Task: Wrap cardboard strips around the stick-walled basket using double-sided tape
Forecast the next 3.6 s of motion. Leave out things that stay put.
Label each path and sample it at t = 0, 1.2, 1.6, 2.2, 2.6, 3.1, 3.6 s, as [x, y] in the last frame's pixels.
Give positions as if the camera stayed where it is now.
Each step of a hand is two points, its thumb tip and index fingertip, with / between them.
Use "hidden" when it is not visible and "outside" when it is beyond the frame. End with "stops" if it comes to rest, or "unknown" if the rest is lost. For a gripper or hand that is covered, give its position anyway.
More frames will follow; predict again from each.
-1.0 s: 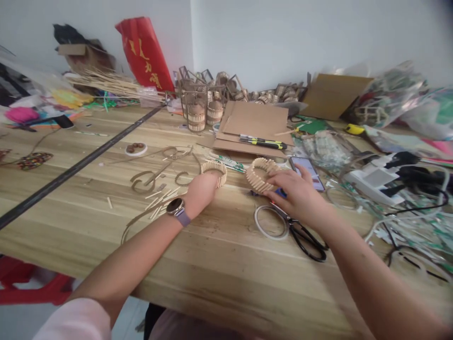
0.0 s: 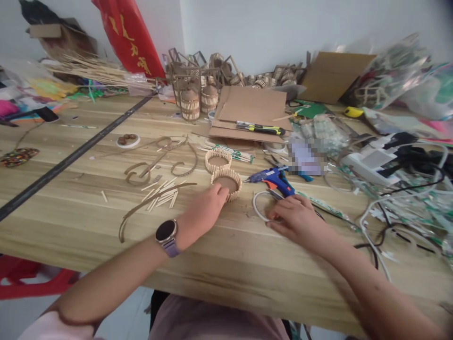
white double-sided tape roll: [268, 207] [289, 187] [294, 200] [296, 197] stops
long narrow cardboard strip: [149, 199] [149, 199] [149, 199] [149, 192] [248, 245] stops
left hand: [220, 199]/[223, 199] [218, 213]/[213, 228] [201, 205]/[193, 209] [161, 185]/[161, 190] [237, 245]/[238, 249] [225, 244]/[229, 243] [225, 261]/[236, 247]
right hand: [268, 220]/[272, 221] [288, 205]/[287, 208] [291, 208]/[293, 214] [288, 208]/[293, 209] [253, 241]/[259, 258] [281, 250]/[302, 266] unknown

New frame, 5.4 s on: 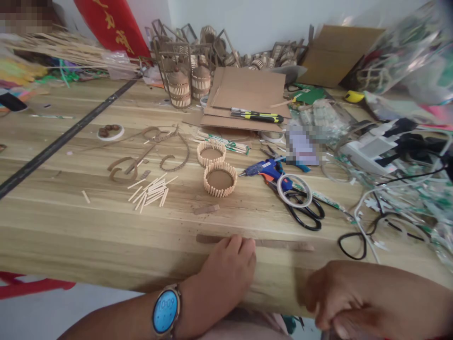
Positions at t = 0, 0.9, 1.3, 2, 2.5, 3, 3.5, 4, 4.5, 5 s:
white double-sided tape roll: [294, 191] [268, 192] [262, 197] [299, 258] [260, 260] [249, 255] [250, 256] [250, 256] [250, 256] [253, 258]
long narrow cardboard strip: [256, 243] [258, 237] [250, 230] [252, 237] [247, 243] [241, 244] [239, 243] stops
left hand: [248, 260]/[250, 249] [247, 237]/[250, 234] [237, 222]/[242, 224] [224, 261]/[228, 246] [218, 268]/[227, 252] [215, 271]/[226, 251] [211, 269]/[219, 257] [207, 268]/[214, 258] [208, 262]/[211, 254] [207, 253]/[214, 237]

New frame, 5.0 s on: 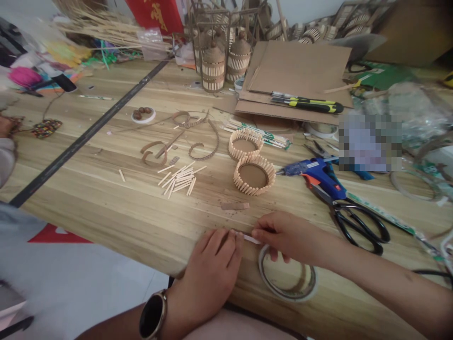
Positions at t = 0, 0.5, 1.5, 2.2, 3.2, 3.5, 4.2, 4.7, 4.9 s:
white double-sided tape roll: [288, 272] [299, 278] [337, 288] [337, 291] [332, 289] [325, 289] [354, 294] [393, 313] [391, 314]
long narrow cardboard strip: [269, 247] [273, 247] [281, 246] [281, 246] [279, 245] [277, 248] [282, 249] stops
left hand: [233, 253]/[241, 237] [235, 250]/[241, 234] [236, 252]/[243, 235] [237, 252]/[245, 237] [238, 248]/[249, 238] [262, 262]/[266, 254] [262, 265]/[264, 257] [264, 265]/[274, 249] [264, 265]/[273, 249]
right hand: [252, 235]/[264, 249] [258, 231]/[266, 254] [285, 249]/[301, 257] [285, 246]/[301, 258] [285, 245]/[293, 256] [278, 245]/[288, 259] [294, 255]/[319, 272] [323, 267]/[343, 276] [324, 264]/[341, 274]

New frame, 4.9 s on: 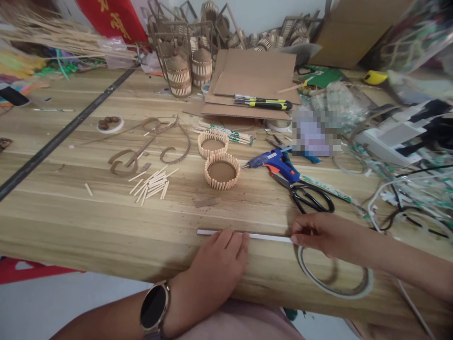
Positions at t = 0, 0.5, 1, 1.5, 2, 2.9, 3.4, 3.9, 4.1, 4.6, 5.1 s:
white double-sided tape roll: [335, 268] [333, 270] [323, 267] [297, 260] [318, 258] [337, 270] [336, 267] [307, 238] [307, 238] [305, 236] [303, 234]
long narrow cardboard strip: [255, 235] [255, 235] [246, 234] [226, 229] [227, 231] [228, 231] [228, 231] [215, 219] [205, 215] [218, 207] [238, 196]
left hand: [238, 252]/[246, 236] [238, 250]/[246, 236] [227, 248]/[235, 234] [244, 255]/[246, 241] [241, 251]/[245, 241] [238, 252]/[245, 239] [239, 252]/[246, 238] [245, 230]/[247, 218] [264, 231]/[260, 229] [262, 231]/[258, 241] [227, 192]/[232, 202]
right hand: [287, 239]/[301, 246] [291, 234]/[299, 245] [281, 234]/[288, 245] [261, 229]/[272, 245] [277, 240]/[291, 247] [291, 237]/[305, 250] [292, 236]/[307, 252] [287, 226]/[291, 237] [280, 227]/[280, 238] [282, 231]/[281, 247] [305, 229]/[291, 223]

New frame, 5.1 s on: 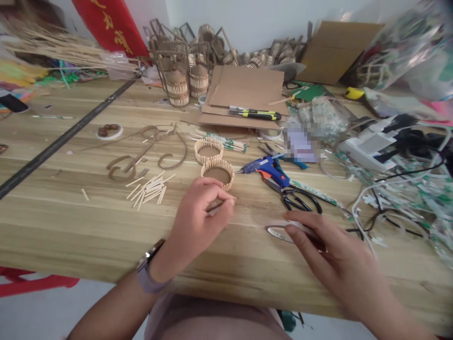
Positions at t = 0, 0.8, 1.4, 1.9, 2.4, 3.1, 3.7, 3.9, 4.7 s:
white double-sided tape roll: [292, 233] [368, 201] [335, 199] stops
long narrow cardboard strip: [231, 198] [199, 224] [173, 245] [208, 168] [218, 156] [202, 152] [209, 157] stops
black-handled scissors: [290, 195] [290, 195] [290, 195] [290, 195] [290, 199] [253, 218] stops
left hand: [221, 195]/[225, 204] [248, 231]/[254, 238] [254, 231]/[265, 206] [241, 216]/[255, 195] [236, 196]/[243, 186] [227, 191]/[226, 169] [230, 199]/[232, 171] stops
right hand: [293, 229]/[281, 223] [342, 185]/[349, 178] [256, 231]/[258, 242] [254, 213]/[253, 228] [299, 209]/[296, 203] [251, 223]/[233, 212] [252, 230]/[234, 220] [254, 232]/[235, 222] [251, 231]/[235, 224]

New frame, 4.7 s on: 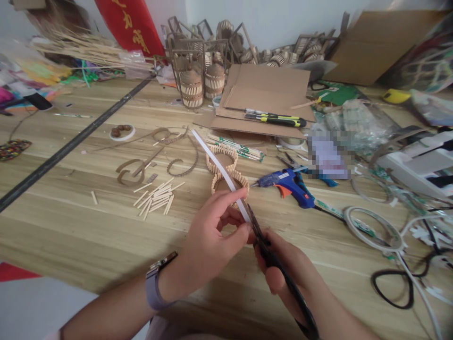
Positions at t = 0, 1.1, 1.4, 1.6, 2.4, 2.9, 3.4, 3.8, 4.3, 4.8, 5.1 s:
long narrow cardboard strip: [224, 174] [243, 173] [240, 174] [239, 174] [243, 176] [238, 175] [236, 173] [240, 181] [241, 180] [242, 202] [237, 202]
black-handled scissors: [273, 261] [276, 245] [275, 249] [275, 250] [275, 251] [271, 252] [270, 253] [272, 256] [272, 256] [269, 260] [267, 262]
right hand: [274, 280]/[248, 250] [268, 247]/[252, 237] [264, 244]/[252, 239] [266, 249]/[251, 240] [275, 260]/[250, 242] [270, 270]/[248, 251] [257, 265]/[247, 253] [274, 275]/[251, 254] [272, 278]/[252, 256] [255, 272]/[249, 258] [265, 282]/[248, 261]

